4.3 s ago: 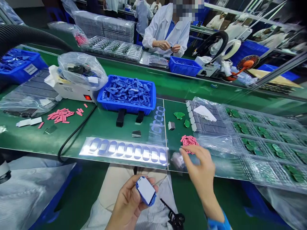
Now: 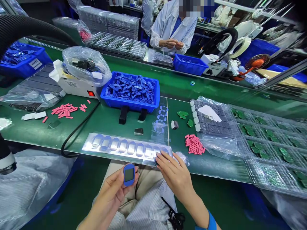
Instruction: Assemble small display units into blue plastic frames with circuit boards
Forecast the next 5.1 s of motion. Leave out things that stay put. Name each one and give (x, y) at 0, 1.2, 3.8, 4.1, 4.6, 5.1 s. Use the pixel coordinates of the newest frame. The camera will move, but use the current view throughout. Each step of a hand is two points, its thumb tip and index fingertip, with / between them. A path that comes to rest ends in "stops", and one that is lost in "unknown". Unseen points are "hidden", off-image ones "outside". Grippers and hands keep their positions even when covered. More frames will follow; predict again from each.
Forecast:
blue frame with white-backed display: (129, 174) (140, 199) outside outside (10, 192) outside
blue oval faceplate: hidden (156, 165) hidden (28, 183) (46, 184) (19, 190)
left hand: (125, 168)/(132, 166) (137, 194)/(142, 187) outside outside (6, 193)/(10, 187) outside

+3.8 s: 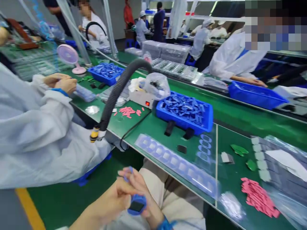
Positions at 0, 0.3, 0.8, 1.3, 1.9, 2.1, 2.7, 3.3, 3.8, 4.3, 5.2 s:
blue frame with white-backed display: (137, 205) (74, 194) (88, 150) (67, 168) (128, 167) (165, 176) (234, 190) (210, 177) (213, 180) (218, 183) (230, 207)
blue oval faceplate: hidden (96, 150) (102, 156) (92, 152) (132, 210) (200, 203) (270, 217) (256, 202) (221, 189) (223, 188) hidden
left hand: (129, 198)/(139, 196) (75, 189)/(78, 183) (86, 149)/(89, 147) (66, 169)/(71, 157) (126, 164)/(130, 160) (161, 171)/(166, 167) (225, 182)/(239, 183) (208, 171)/(210, 170) (213, 184)/(213, 175) (216, 190)/(222, 180) (223, 201)/(227, 201)

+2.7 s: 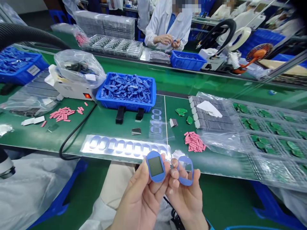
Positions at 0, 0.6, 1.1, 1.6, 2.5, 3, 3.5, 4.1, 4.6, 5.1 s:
blue frame with white-backed display: (155, 166) (143, 159) (141, 164) (145, 165) (152, 186) (148, 183) (152, 180) (149, 178) (149, 171) (156, 183)
blue oval faceplate: (185, 171) (175, 164) (147, 169) (149, 168) hidden hidden hidden hidden hidden hidden
left hand: (149, 162)/(159, 156) (137, 156)/(145, 150) (139, 169)/(143, 157) (143, 174)/(145, 161) (143, 186)/(149, 182) (153, 190)/(152, 182) (146, 181)/(151, 179) (144, 177)/(145, 180) (146, 175)/(148, 173) (151, 189)/(154, 181)
right hand: (194, 169)/(174, 165) (177, 169)/(167, 157) (146, 175)/(150, 154) (147, 175)/(150, 155) (157, 183)/(151, 179) (158, 183)/(151, 180) (151, 180)/(156, 173) (156, 180)/(153, 176) (152, 177)/(152, 164) (161, 185)/(159, 175)

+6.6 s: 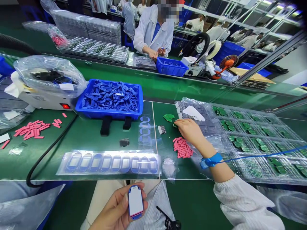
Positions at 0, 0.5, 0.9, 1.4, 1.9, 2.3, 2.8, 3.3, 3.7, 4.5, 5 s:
blue frame with white-backed display: (136, 202) (135, 201) (125, 205) (123, 207) (126, 209) (128, 203) (143, 198) (148, 202) (150, 204) (162, 96) (164, 96)
pink connector strip: (137, 214) (143, 207) (138, 206) hidden hidden hidden hidden hidden hidden hidden hidden
green circuit board: (176, 124) (147, 184) (144, 183) (133, 201) (132, 210) (131, 208) (144, 203) (150, 208) (147, 211) (163, 95) (164, 95)
left hand: (131, 194)/(140, 186) (132, 190)/(141, 176) (124, 194)/(133, 177) (133, 209)/(130, 187) (137, 214)/(130, 193) (138, 214)/(131, 194) (142, 201)/(142, 191) (145, 204)/(147, 195) (154, 229)/(148, 193) (126, 161)/(128, 157) (122, 162)/(126, 161)
right hand: (178, 126)/(174, 124) (155, 183)/(144, 178) (153, 190)/(147, 178) (141, 210)/(138, 187) (141, 214)/(135, 195) (150, 214)/(138, 198) (148, 198)/(146, 191) (154, 210)/(151, 200) (156, 205)/(151, 190) (164, 98)/(166, 96) (151, 96)/(150, 96)

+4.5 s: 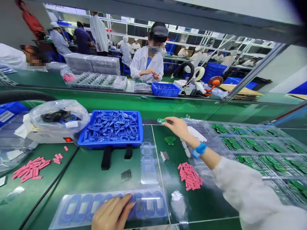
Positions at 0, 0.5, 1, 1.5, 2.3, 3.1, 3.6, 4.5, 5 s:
dark glass display panel: (126, 175) (126, 175) (129, 174) outside outside outside outside outside outside
left hand: (130, 202)/(132, 195) (126, 202)/(130, 201) (126, 203)/(130, 207) outside/(143, 229) outside outside outside outside outside
right hand: (163, 122)/(165, 120) (151, 122)/(150, 122) (125, 180)/(128, 176) outside outside outside (186, 202)/(187, 205) outside outside

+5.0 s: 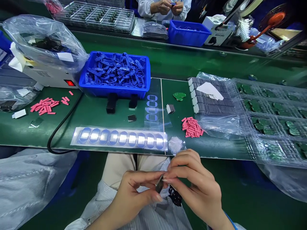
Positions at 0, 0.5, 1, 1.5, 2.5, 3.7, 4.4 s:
dark glass display panel: (160, 184) (162, 183) (162, 178) (161, 167) (176, 138) (184, 134) (168, 163)
empty blue plastic frame: hidden hidden hidden hidden hidden (150, 93) (155, 162)
left hand: (166, 197)/(168, 173) (171, 198)/(170, 174) (171, 189)/(166, 168) (169, 178)/(161, 150) (134, 97)/(132, 90) (144, 93)/(146, 92) (147, 162)/(159, 156)
right hand: (168, 172)/(166, 179) (169, 170)/(168, 179) (175, 178)/(169, 184) (179, 144)/(178, 139) (181, 141)/(178, 136) (188, 139)/(187, 132) (178, 174)/(175, 157)

